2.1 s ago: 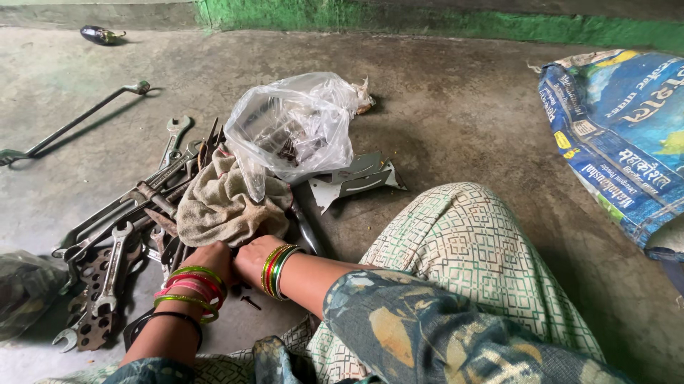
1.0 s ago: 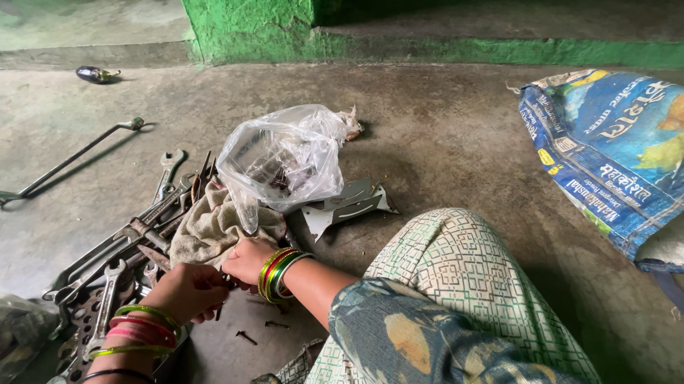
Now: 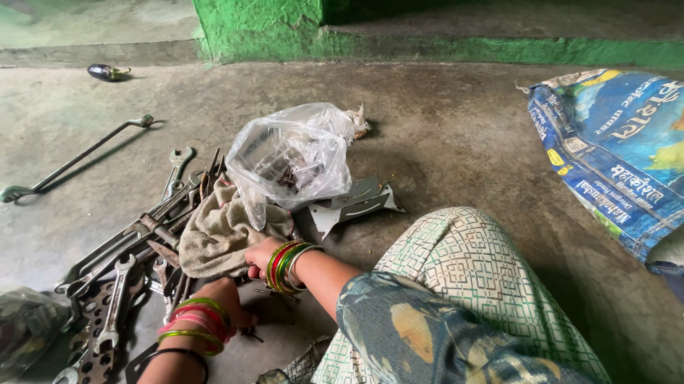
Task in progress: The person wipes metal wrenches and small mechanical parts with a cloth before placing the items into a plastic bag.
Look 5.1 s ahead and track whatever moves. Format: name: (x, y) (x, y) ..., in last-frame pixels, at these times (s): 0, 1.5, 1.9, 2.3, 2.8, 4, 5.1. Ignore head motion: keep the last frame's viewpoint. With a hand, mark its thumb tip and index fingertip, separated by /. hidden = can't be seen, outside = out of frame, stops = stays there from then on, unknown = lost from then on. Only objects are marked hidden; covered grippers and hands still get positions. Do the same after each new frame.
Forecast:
left hand: (250, 319)/(232, 323) (247, 255)/(243, 258) (251, 292)/(257, 269) (257, 299)/(251, 275) (263, 294)/(249, 278) (240, 243)/(239, 230) (186, 215)/(211, 207)
right hand: (248, 257)/(249, 267) (249, 236)/(249, 254) (249, 241)/(259, 254) (250, 240)/(253, 256) (257, 235)/(253, 252) (245, 230)/(235, 254) (184, 200)/(178, 217)

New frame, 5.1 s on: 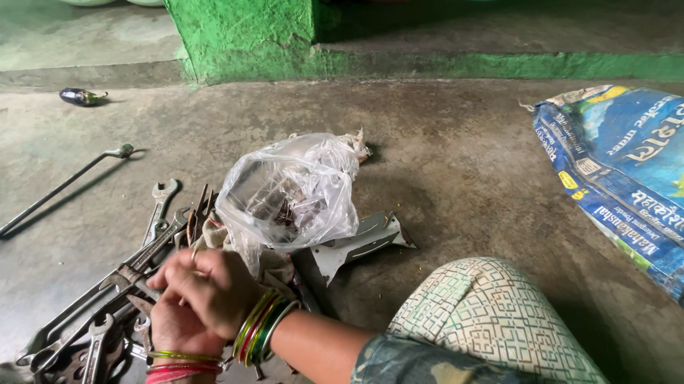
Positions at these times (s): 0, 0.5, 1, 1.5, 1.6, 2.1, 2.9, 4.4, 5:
dirty beige cloth: (230, 247) (230, 247) (230, 247) (210, 276) (227, 289) (178, 306) (209, 286) (231, 260) (255, 255)
left hand: (175, 271)/(204, 258) (168, 256)/(186, 262) (191, 264)/(204, 269) (252, 299)/(247, 292) (217, 278)/(215, 271) (156, 257)/(163, 264) (173, 271)/(173, 284) (111, 251)/(146, 231) (204, 236)/(220, 212)
right hand: (169, 271)/(164, 289) (231, 253)/(239, 254) (244, 271)/(251, 267) (248, 244)/(254, 243) (244, 237)/(252, 242) (189, 311)/(214, 268) (211, 248)/(203, 244) (214, 209)/(180, 227) (224, 224)/(198, 235)

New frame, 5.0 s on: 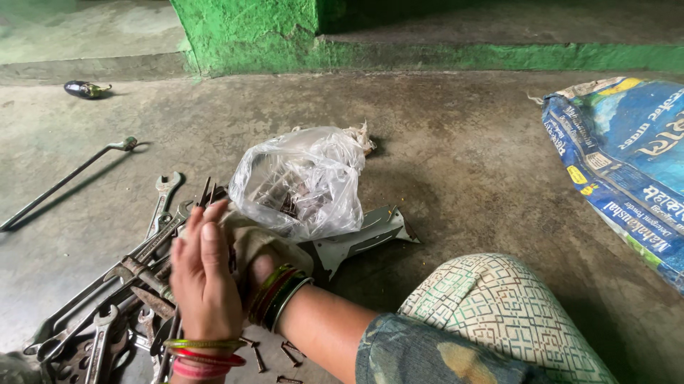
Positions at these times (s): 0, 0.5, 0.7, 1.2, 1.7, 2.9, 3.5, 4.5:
dirty beige cloth: (252, 241) (233, 258) (243, 254) (230, 271) (222, 273) (222, 260) (225, 255) (217, 278)
left hand: (205, 228)/(221, 205) (178, 230)/(199, 224) (206, 234)/(220, 230) (204, 244)/(210, 237) (163, 243)/(163, 241) (206, 244)/(196, 251) (219, 257)/(213, 253) (182, 253)/(189, 248)
right hand: (226, 218)/(200, 229) (242, 217)/(216, 229) (246, 224)/(222, 237) (231, 216)/(203, 229) (230, 222)/(202, 236) (233, 235)/(202, 243) (245, 234)/(203, 249) (247, 232)/(201, 245)

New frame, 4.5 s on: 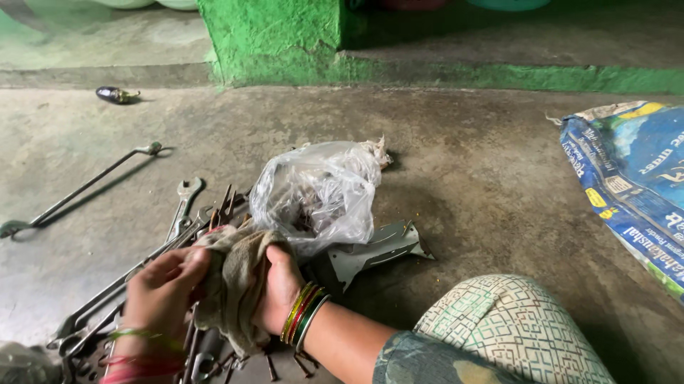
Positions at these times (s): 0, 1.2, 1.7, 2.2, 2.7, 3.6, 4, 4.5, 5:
dirty beige cloth: (231, 283) (232, 276) (233, 268) (235, 273) (241, 271) (240, 274) (243, 279) (245, 282) (238, 279)
left hand: (198, 256)/(204, 252) (219, 273)/(193, 248) (210, 251)/(197, 242) (220, 263)/(211, 250) (224, 266)/(218, 249) (212, 268)/(219, 254) (236, 262)/(222, 251) (220, 252)/(223, 263) (223, 261)/(217, 252)
right hand: (261, 238)/(216, 249) (251, 239)/(214, 245) (227, 266)/(223, 256) (241, 254)/(247, 245) (248, 268)/(249, 252) (237, 246)/(243, 233) (247, 269)/(252, 255) (251, 257)/(255, 256) (243, 269)/(251, 251)

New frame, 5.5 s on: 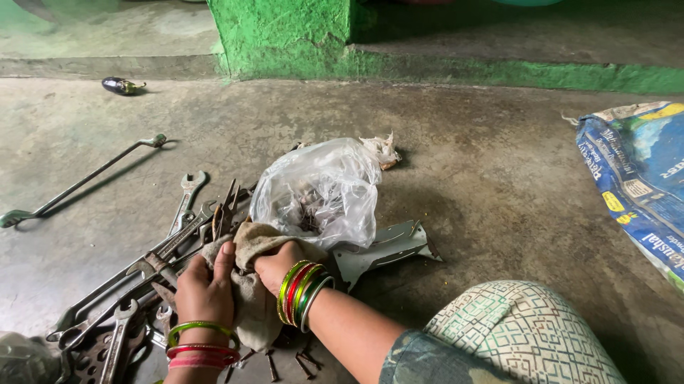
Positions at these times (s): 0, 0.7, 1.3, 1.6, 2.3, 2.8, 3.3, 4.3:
dirty beige cloth: (250, 275) (253, 278) (245, 281) (238, 282) (224, 276) (228, 278) (236, 279) (233, 273)
left hand: (227, 251)/(218, 279) (245, 264)/(236, 254) (230, 261)/(225, 243) (200, 256)/(211, 253) (150, 265)/(179, 262) (172, 254)/(188, 265) (234, 263)/(225, 244) (164, 236)/(194, 249)
right hand: (252, 258)/(256, 248) (262, 248)/(277, 249) (254, 264)/(257, 251) (258, 257)/(249, 253) (256, 242)/(235, 248) (263, 241)/(242, 243) (256, 237)/(233, 240) (252, 251)/(239, 246)

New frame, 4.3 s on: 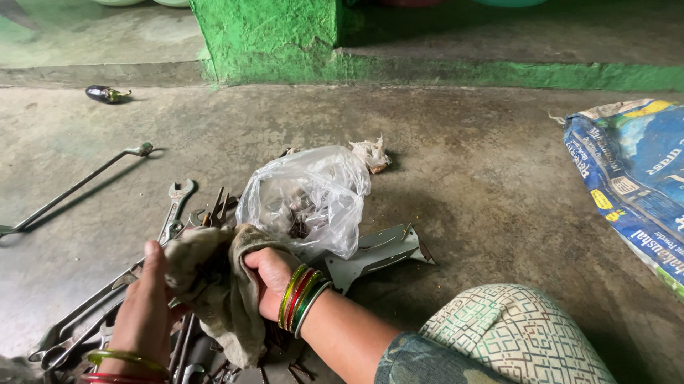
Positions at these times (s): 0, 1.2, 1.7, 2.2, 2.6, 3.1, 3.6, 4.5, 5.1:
dirty beige cloth: (222, 283) (239, 289) (224, 299) (225, 287) (218, 291) (211, 289) (231, 296) (238, 297) (236, 292)
handful of rusty screws: hidden hidden hidden (222, 269) (229, 271) (239, 274) (231, 276) (220, 271) (224, 273)
left hand: (149, 247)/(182, 259) (228, 283)/(217, 261) (175, 267)/(176, 278) (194, 269)/(192, 266) (165, 259)/(178, 267) (144, 264)/(148, 274) (207, 256)/(202, 257) (237, 268)/(226, 257) (219, 269)/(219, 265)
right hand: (242, 260)/(227, 255) (244, 272)/(257, 256) (244, 277)/(247, 270) (239, 261)/(224, 261) (243, 250)/(216, 257) (259, 230)/(226, 246) (266, 238)/(238, 261) (234, 242)/(226, 256) (247, 247)/(226, 248)

